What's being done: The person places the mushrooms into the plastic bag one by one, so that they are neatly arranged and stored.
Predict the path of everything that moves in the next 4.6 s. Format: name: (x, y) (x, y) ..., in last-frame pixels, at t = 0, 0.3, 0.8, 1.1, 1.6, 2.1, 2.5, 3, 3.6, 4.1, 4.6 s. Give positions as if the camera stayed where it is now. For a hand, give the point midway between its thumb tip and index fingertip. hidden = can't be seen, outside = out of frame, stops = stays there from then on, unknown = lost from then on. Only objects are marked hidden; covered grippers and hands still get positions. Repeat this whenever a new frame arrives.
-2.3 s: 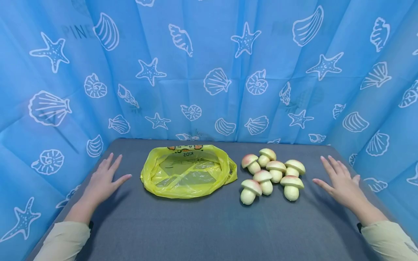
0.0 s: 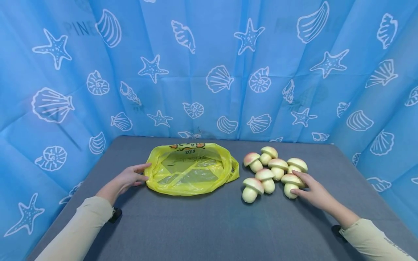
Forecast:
cream toy mushroom: (292, 186) (290, 186) (290, 187) (290, 187) (297, 184) (291, 176) (281, 168) (268, 162) (256, 158) (245, 155) (236, 152)
right hand: (295, 180) (296, 180) (294, 179) (293, 180) (298, 177) (292, 169) (284, 161) (270, 154) (258, 150) (249, 148) (239, 147)

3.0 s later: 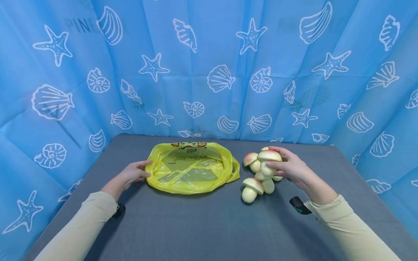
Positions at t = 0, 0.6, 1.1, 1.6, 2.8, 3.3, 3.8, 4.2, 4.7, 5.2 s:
cream toy mushroom: (268, 162) (257, 158) (246, 155) (236, 152) (209, 151) (202, 153) (195, 154) (186, 157) (178, 157) (174, 156)
right hand: (270, 155) (259, 151) (250, 149) (239, 147) (212, 148) (205, 150) (197, 151) (189, 156) (180, 157) (178, 155)

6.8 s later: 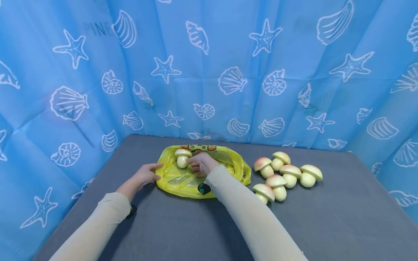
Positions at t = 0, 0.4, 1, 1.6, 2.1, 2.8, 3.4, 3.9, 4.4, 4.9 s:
right hand: (195, 158) (201, 153) (220, 148) (236, 149) (247, 149) (261, 151) (274, 153) (285, 152) (296, 153) (310, 153)

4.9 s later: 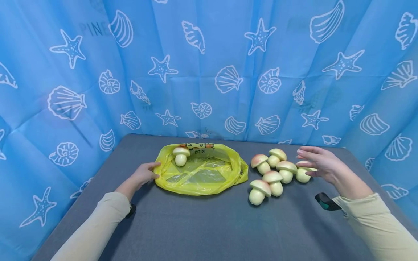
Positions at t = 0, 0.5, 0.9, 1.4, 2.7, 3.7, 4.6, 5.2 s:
cream toy mushroom: (304, 172) (304, 172) (304, 172) (304, 172) (307, 172) hidden (306, 166) (295, 161)
right hand: (304, 149) (314, 152) (319, 154) (317, 161) (314, 168) unknown

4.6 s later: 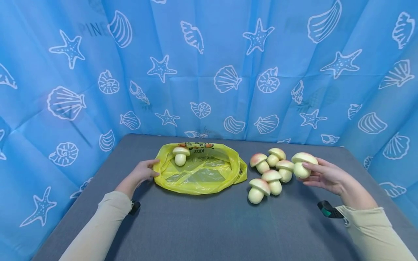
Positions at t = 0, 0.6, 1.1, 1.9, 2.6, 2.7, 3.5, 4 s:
cream toy mushroom: (303, 165) (293, 159) (282, 159) (259, 158) (246, 157) (245, 157) (230, 156) (221, 156)
right hand: (305, 161) (297, 157) (286, 156) (263, 155) (249, 154) (248, 153) (234, 153) (224, 154)

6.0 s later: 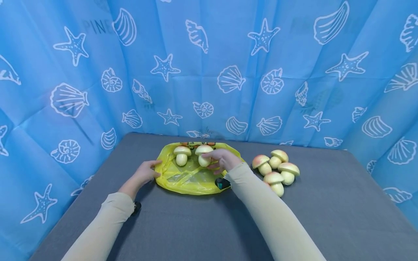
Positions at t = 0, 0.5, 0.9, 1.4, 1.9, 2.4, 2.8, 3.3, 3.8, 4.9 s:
right hand: (207, 157) (208, 156) (206, 157) (207, 155) (209, 159) (208, 158) (207, 158) (213, 156) (222, 151) (254, 156)

